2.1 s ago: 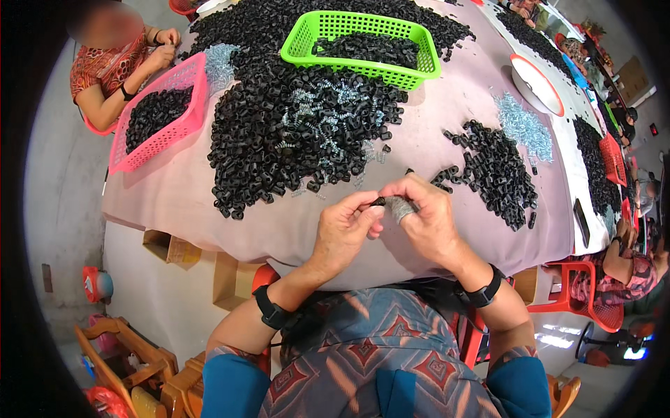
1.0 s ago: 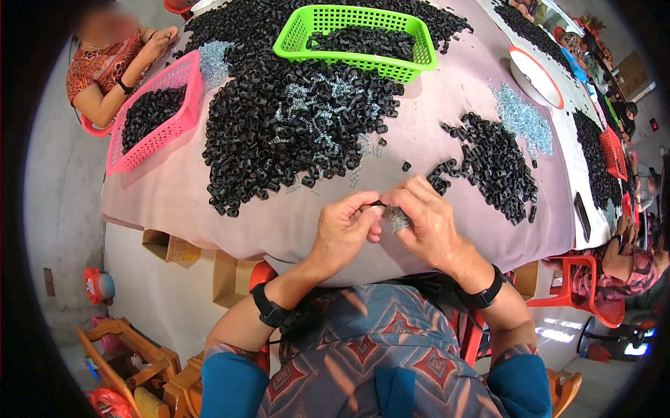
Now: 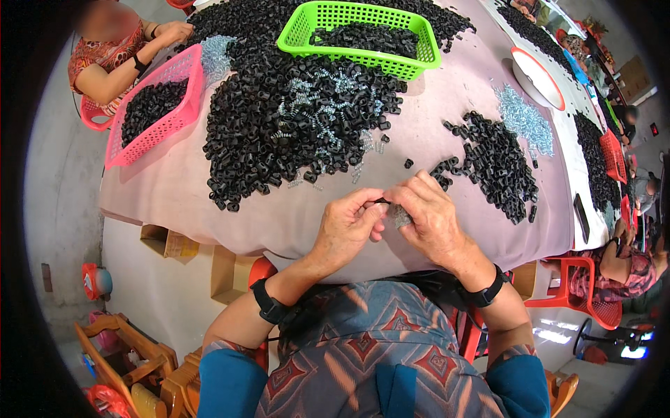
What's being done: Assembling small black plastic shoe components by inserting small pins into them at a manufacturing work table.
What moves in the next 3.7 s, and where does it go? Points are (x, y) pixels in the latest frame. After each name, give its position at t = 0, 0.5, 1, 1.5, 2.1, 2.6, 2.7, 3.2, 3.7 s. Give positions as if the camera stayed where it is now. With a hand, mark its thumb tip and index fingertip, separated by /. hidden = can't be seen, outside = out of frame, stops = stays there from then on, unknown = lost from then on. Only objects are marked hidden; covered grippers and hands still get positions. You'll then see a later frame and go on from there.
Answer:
black plastic component: (381, 200) (383, 201) (381, 198) (383, 199) (381, 196) (384, 198) (383, 201) (381, 204) (391, 220)
small black plastic plug: (408, 163) (408, 163) (408, 163) (408, 163) (395, 187) (392, 195) (390, 197) hidden hidden
left hand: (383, 207)/(389, 199) (384, 208)/(391, 197) (382, 205)/(386, 197) (384, 206)/(388, 198) (383, 203)/(386, 194) (384, 205)/(388, 194) (383, 206)/(388, 194) (381, 212)/(388, 204) (387, 227)/(396, 221)
right hand: (405, 220)/(393, 196) (404, 223)/(391, 196) (428, 200)/(421, 175) (427, 172)/(415, 161) (408, 195)/(401, 185) (400, 198)/(400, 193) (397, 199)/(399, 194) (401, 207)/(397, 197) (409, 234)/(399, 220)

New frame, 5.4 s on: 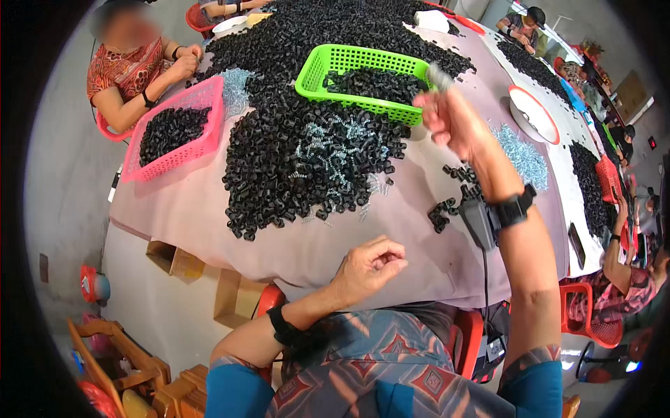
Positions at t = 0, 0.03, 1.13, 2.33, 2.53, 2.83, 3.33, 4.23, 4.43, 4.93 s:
black plastic component: hidden hidden hidden hidden (364, 244) (364, 244) (372, 239) (386, 244) (387, 244) (380, 232)
left hand: (401, 264)/(402, 259) (402, 265)/(403, 259) (404, 272)/(406, 263) (398, 267)/(400, 259) (403, 278)/(406, 268) (407, 308)/(413, 299) (405, 311)/(411, 305) (381, 238)/(387, 236) (382, 243)/(389, 243) (375, 235)/(380, 228)
right hand: (428, 78)/(429, 112) (431, 64)/(426, 99) (375, 197)/(378, 177) (426, 211)/(420, 200) (425, 223)/(417, 211) (404, 240)/(391, 228) (385, 248)/(375, 233) (417, 221)/(405, 209) (423, 205)/(413, 198) (426, 219)/(422, 212)

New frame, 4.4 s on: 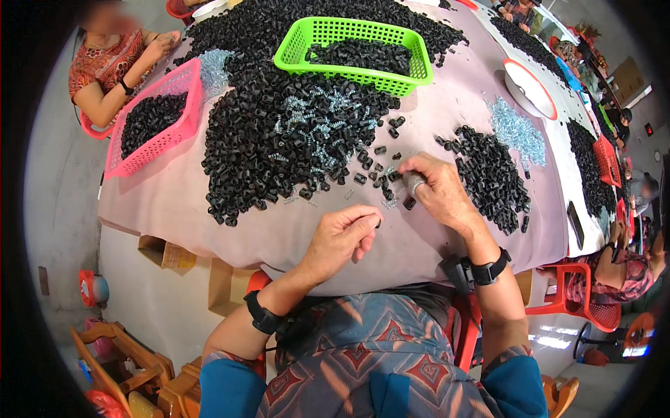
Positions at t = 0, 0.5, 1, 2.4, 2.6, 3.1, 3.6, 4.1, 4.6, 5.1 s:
black plastic component: (378, 224) (370, 210) (374, 211) (383, 222) (380, 219) (382, 220) (360, 197) (359, 198) (359, 196) (367, 204)
left hand: (373, 222)/(381, 221) (365, 213)/(370, 206) (369, 214)/(375, 207) (383, 229)/(388, 220) (379, 225)/(384, 216) (380, 225)/(389, 216) (355, 203)/(360, 192) (357, 204)/(361, 193) (354, 202)/(358, 192) (365, 209)/(371, 201)
right hand: (416, 180)/(405, 172) (420, 196)/(416, 188) (431, 206)/(419, 189) (394, 222)/(391, 203) (390, 219)/(389, 204) (392, 218)/(394, 211) (418, 196)/(408, 184) (401, 194)/(384, 183) (404, 199)/(391, 185) (395, 202)/(388, 186)

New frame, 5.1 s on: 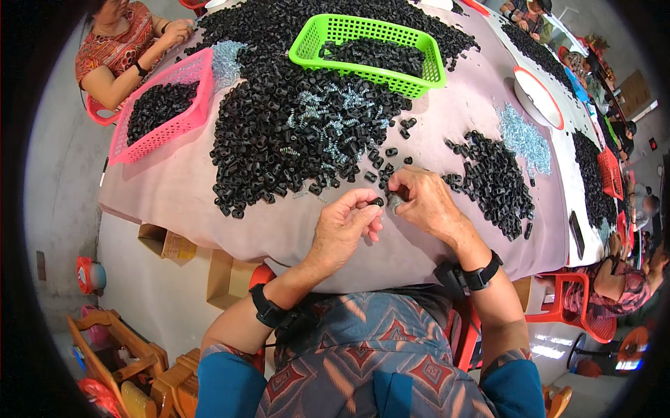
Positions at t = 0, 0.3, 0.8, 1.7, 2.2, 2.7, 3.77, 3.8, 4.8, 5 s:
black plastic component: (377, 202) (378, 202) (380, 204) (386, 212) (400, 236) hidden hidden hidden hidden hidden
black plastic component: hidden hidden hidden hidden hidden hidden (393, 202) (392, 203) (378, 202) (377, 205)
left hand: (375, 207)/(380, 200) (376, 208)/(382, 199) (379, 210)/(384, 202) (385, 221)/(389, 210) (398, 244)/(408, 228) (363, 202)/(367, 189) (386, 213)/(385, 198) (388, 212)/(387, 197) (371, 208)/(383, 202) (373, 208)/(382, 202)
right hand: (403, 202)/(398, 186) (401, 204)/(397, 191) (405, 210)/(391, 196) (401, 215)/(399, 210) (401, 232)/(377, 235) (430, 90)/(436, 125) (411, 212)/(401, 197) (406, 218)/(398, 205) (437, 186)/(435, 181) (433, 201)/(423, 190)

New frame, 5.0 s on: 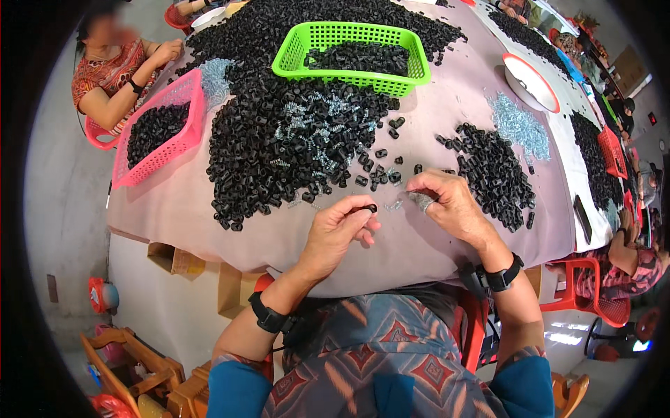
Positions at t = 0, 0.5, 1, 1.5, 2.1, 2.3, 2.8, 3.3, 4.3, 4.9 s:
black plastic component: (370, 208) (358, 198) (365, 202) (365, 201) (364, 205) (362, 199) (348, 191) (344, 188) (366, 203) (375, 211)
left hand: (365, 211)/(375, 205) (354, 203)/(361, 192) (362, 208)/(368, 197) (365, 209)/(372, 199) (365, 211)/(369, 200) (362, 208)/(366, 196) (346, 198)/(348, 184) (343, 195)/(347, 182) (365, 209)/(371, 199) (371, 218)/(377, 208)
right hand: (427, 199)/(415, 189) (402, 216)/(387, 202) (393, 202)/(378, 191) (381, 200)/(371, 193) (390, 214)/(373, 198) (394, 200)/(386, 185) (397, 188)/(385, 179) (386, 196)/(370, 186) (390, 204)/(377, 193) (402, 214)/(391, 200)

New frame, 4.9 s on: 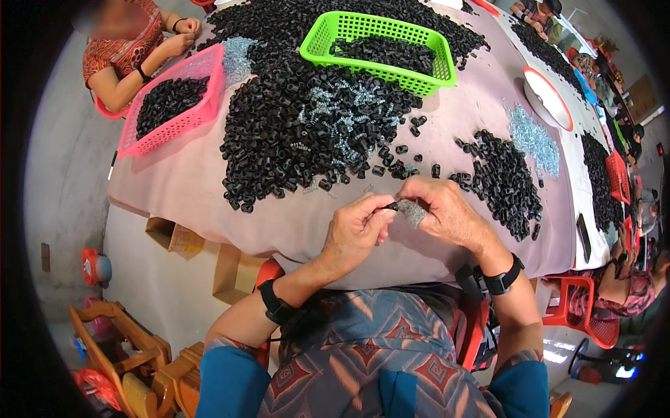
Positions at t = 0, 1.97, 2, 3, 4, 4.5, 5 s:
black plastic component: hidden hidden hidden (412, 174) (389, 204) (389, 200) (390, 197)
right hand: (418, 212)/(409, 196) (448, 74)/(453, 108) (453, 54)/(453, 93) (417, 182)/(419, 170) (440, 179)/(435, 172) (427, 192)/(420, 185) (405, 193)/(399, 187)

